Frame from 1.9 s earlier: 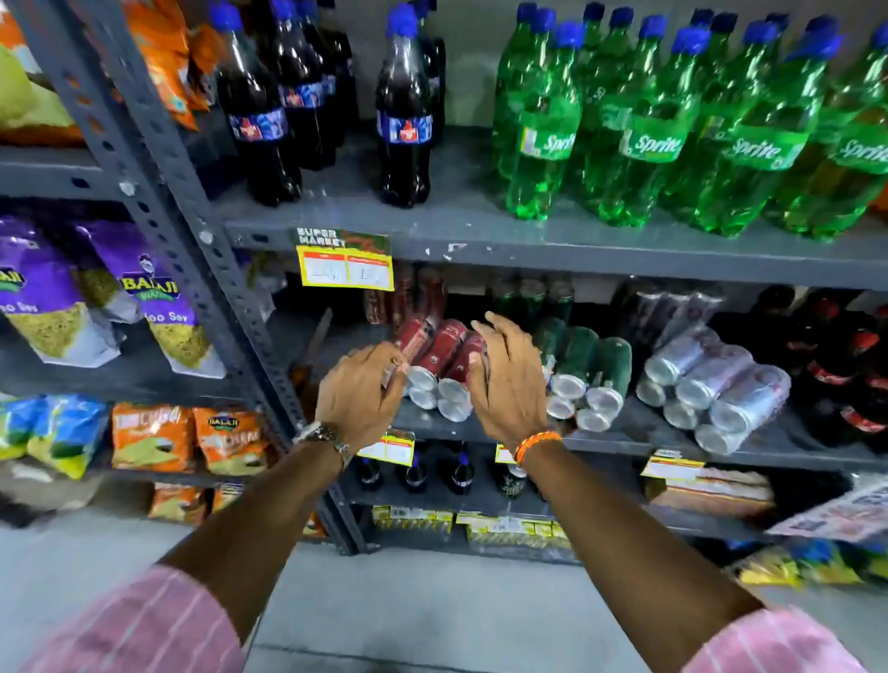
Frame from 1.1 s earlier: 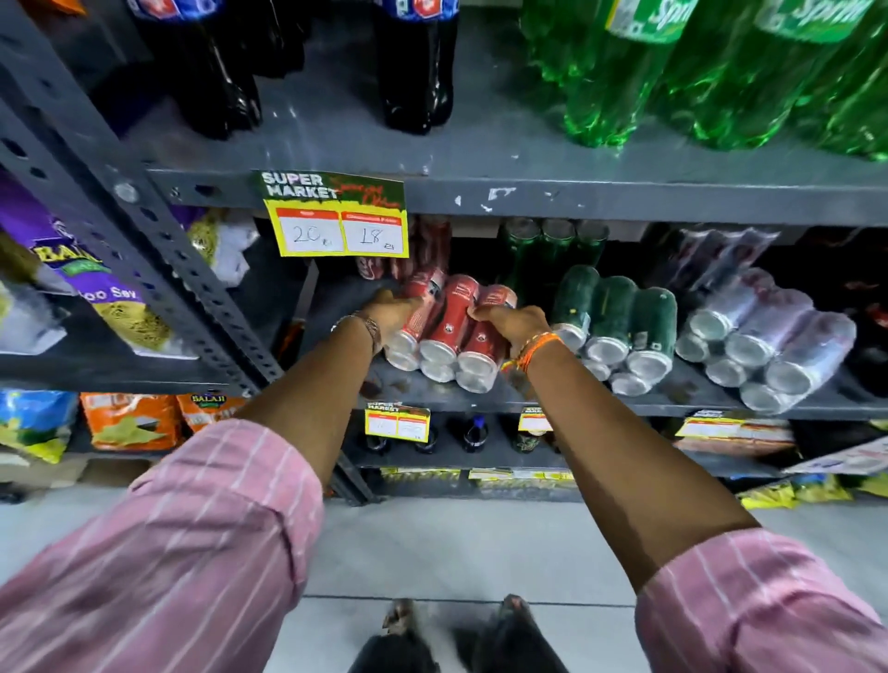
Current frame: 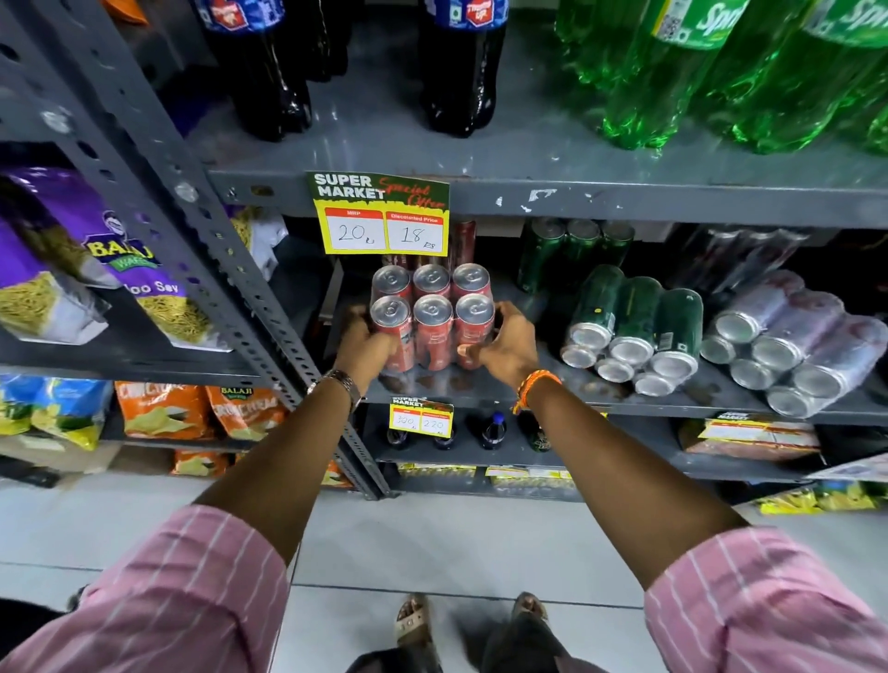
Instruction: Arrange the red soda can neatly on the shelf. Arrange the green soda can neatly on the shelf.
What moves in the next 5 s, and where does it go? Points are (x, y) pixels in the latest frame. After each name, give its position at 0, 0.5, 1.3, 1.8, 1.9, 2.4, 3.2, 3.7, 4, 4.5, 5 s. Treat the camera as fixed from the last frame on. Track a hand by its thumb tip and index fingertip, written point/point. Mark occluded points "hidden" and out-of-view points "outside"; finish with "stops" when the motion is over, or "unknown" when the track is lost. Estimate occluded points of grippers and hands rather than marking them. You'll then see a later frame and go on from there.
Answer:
six-pack of green Sprite cans: (633, 329) (633, 329) (633, 329) (633, 329) (633, 329) (633, 329) (633, 329) (626, 326) (627, 328) (631, 307) (620, 324)
left hand: (395, 342)/(388, 321) (392, 276)/(400, 270) (418, 240)/(418, 242) (423, 253)/(421, 260) (405, 257)/(404, 256) (380, 276)/(367, 281) (422, 288)/(416, 274) (607, 299)/(581, 305) (615, 288)/(590, 318) (609, 289)/(599, 297) (598, 357)/(571, 325)
right hand: (456, 351)/(481, 315) (462, 319)/(482, 309) (463, 312)/(480, 320) (451, 328)/(460, 328) (461, 321)/(463, 325) (443, 315)/(459, 316) (596, 292)/(602, 271) (680, 312)/(691, 326) (666, 306)/(690, 328) (670, 296)/(683, 305) (652, 362)/(674, 332)

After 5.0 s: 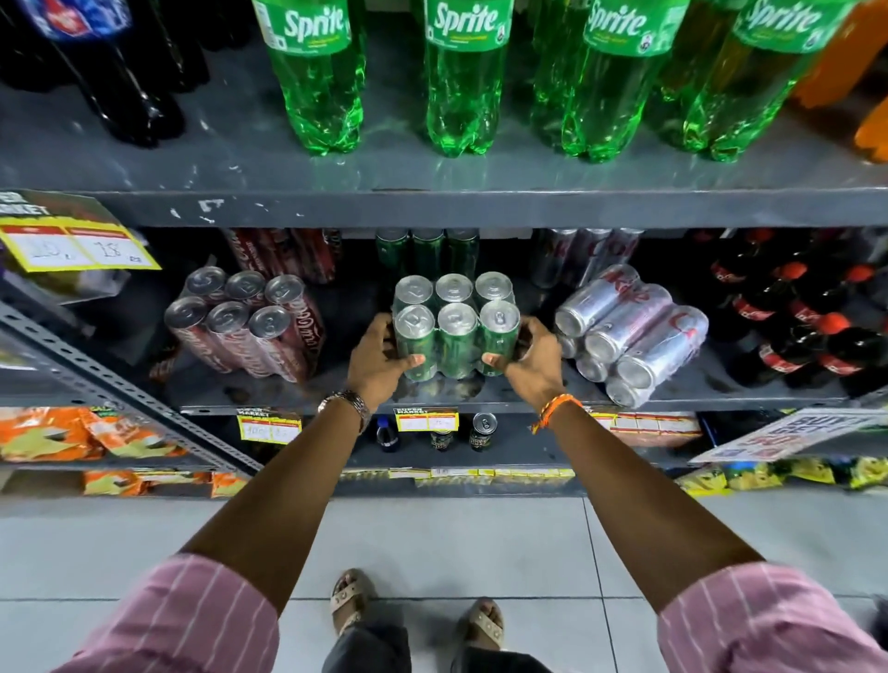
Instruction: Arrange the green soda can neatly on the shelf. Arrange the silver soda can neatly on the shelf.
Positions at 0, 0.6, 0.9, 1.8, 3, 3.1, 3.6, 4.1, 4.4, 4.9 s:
six-pack of green Sprite cans: (457, 325) (456, 324) (452, 321) (447, 320) (438, 320) stops
six-pack of silver Diet Coke cans: (631, 333) (631, 333) (631, 333) (631, 333) (631, 333) (631, 333) (620, 334) (609, 334) (614, 310) (623, 320)
left hand: (424, 360)/(403, 328) (403, 290)/(411, 277) (403, 307)/(410, 304) (442, 258)/(447, 261) (393, 291)/(381, 283) (441, 275)/(433, 261) (613, 293)/(577, 282) (605, 302)/(590, 316) (603, 305)/(587, 296) (603, 360)/(587, 326)
right hand: (483, 362)/(508, 331) (487, 327)/(510, 329) (500, 309)/(507, 310) (451, 359)/(463, 326) (556, 302)/(545, 265) (606, 300)/(602, 277) (664, 320)/(675, 335) (653, 319)/(657, 326) (654, 302)/(674, 287) (660, 351)/(688, 306)

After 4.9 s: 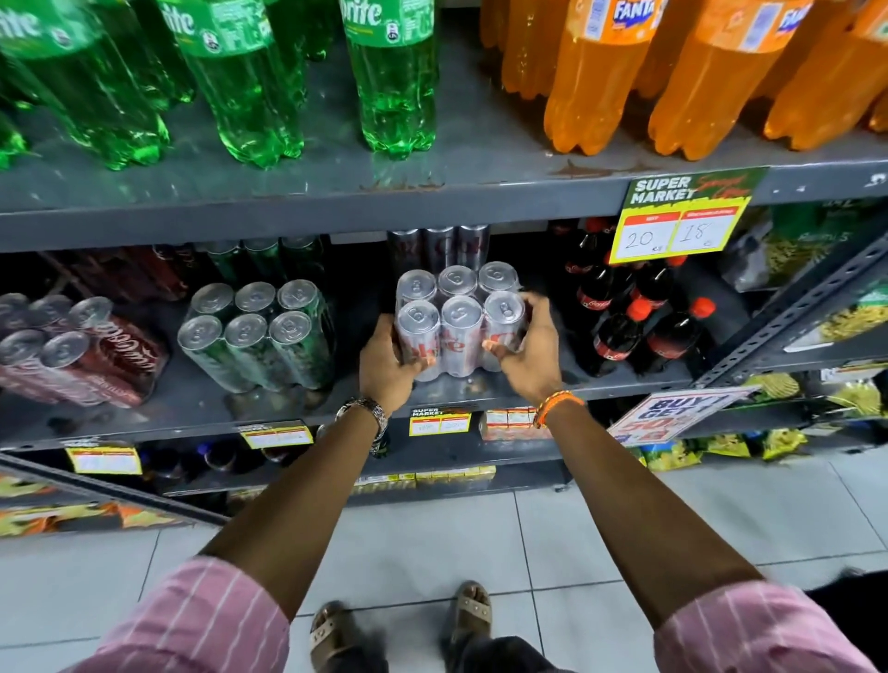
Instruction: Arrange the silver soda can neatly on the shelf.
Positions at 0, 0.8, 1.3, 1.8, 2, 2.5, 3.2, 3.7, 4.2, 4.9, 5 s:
left hand: (432, 362)/(410, 329) (407, 292)/(420, 287) (415, 287)/(413, 281) (453, 257)/(459, 246) (443, 259)/(434, 254) (403, 279)/(403, 282) (412, 335)/(402, 327) (422, 329)/(414, 328) (420, 341)/(413, 337) (417, 349)/(411, 343) (418, 350)/(411, 343)
right hand: (483, 349)/(509, 302) (503, 312)/(517, 297) (489, 300)/(504, 298) (453, 333)/(494, 299) (495, 343)/(507, 301) (516, 319)/(523, 308) (512, 323)/(511, 284) (507, 310)/(504, 312) (507, 329)/(507, 334) stops

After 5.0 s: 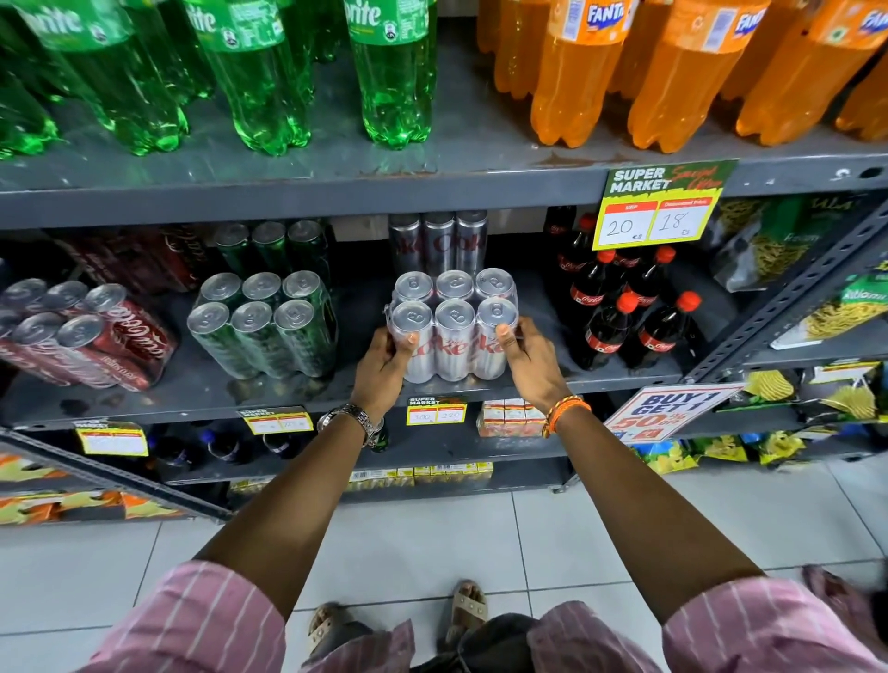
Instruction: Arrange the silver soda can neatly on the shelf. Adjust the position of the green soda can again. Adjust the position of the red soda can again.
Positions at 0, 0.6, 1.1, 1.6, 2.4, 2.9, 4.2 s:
six-pack of red Coca-Cola cans: (85, 334) (85, 334) (85, 334) (85, 334) (85, 334) (93, 332) (105, 347)
six-pack of green Sprite cans: (264, 323) (264, 323) (262, 325) (253, 340) stops
left hand: (414, 337)/(409, 332) (185, 336)/(183, 337) (215, 329)/(212, 325) (200, 347)/(203, 355) (137, 362)/(144, 353) outside outside
right hand: (499, 325)/(501, 328) (322, 319)/(339, 308) (280, 324)/(307, 326) (275, 340)/(298, 340) (280, 316)/(317, 301) (66, 363)/(101, 340) (83, 367)/(118, 358)

